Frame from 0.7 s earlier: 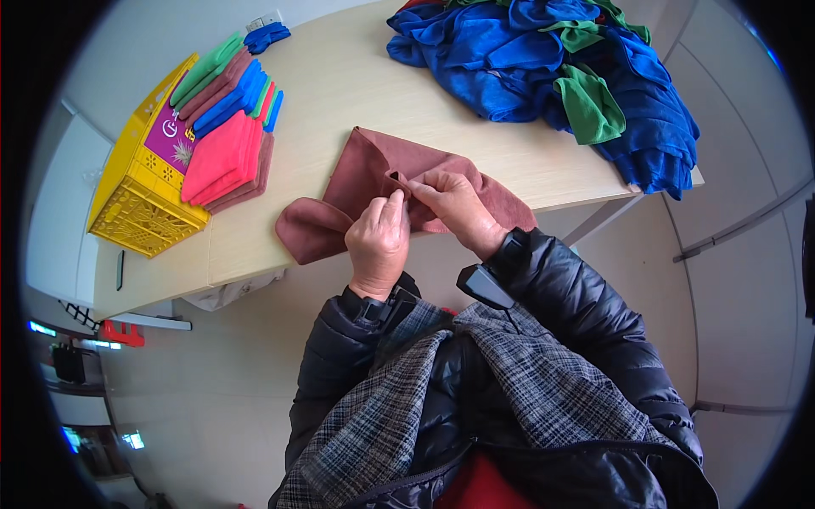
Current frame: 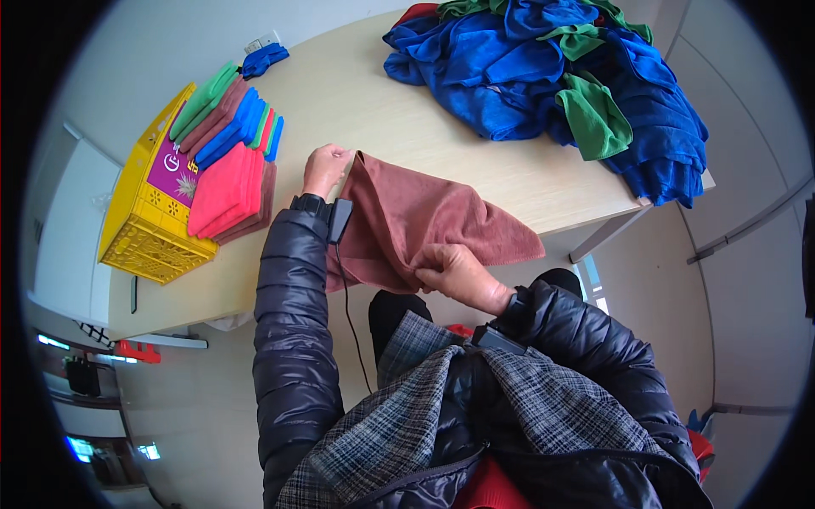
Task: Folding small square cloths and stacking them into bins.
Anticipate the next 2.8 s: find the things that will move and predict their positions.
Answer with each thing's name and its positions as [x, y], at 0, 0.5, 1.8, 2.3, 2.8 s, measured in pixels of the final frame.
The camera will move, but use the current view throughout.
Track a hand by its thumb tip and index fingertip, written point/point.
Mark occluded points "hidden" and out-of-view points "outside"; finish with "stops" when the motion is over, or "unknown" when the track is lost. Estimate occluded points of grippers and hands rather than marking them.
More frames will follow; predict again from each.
brown square cloth: [423, 225] [426, 220] [378, 145] [386, 183] [431, 188]
left hand: [350, 153]/[346, 158] [358, 159]/[358, 163] [207, 76]/[213, 76] [201, 129]/[211, 118] [244, 170]/[251, 156]
right hand: [415, 272]/[411, 271] [423, 278]/[418, 273] [564, 55]/[556, 50] [559, 44]/[550, 40] [569, 7]/[557, 3]

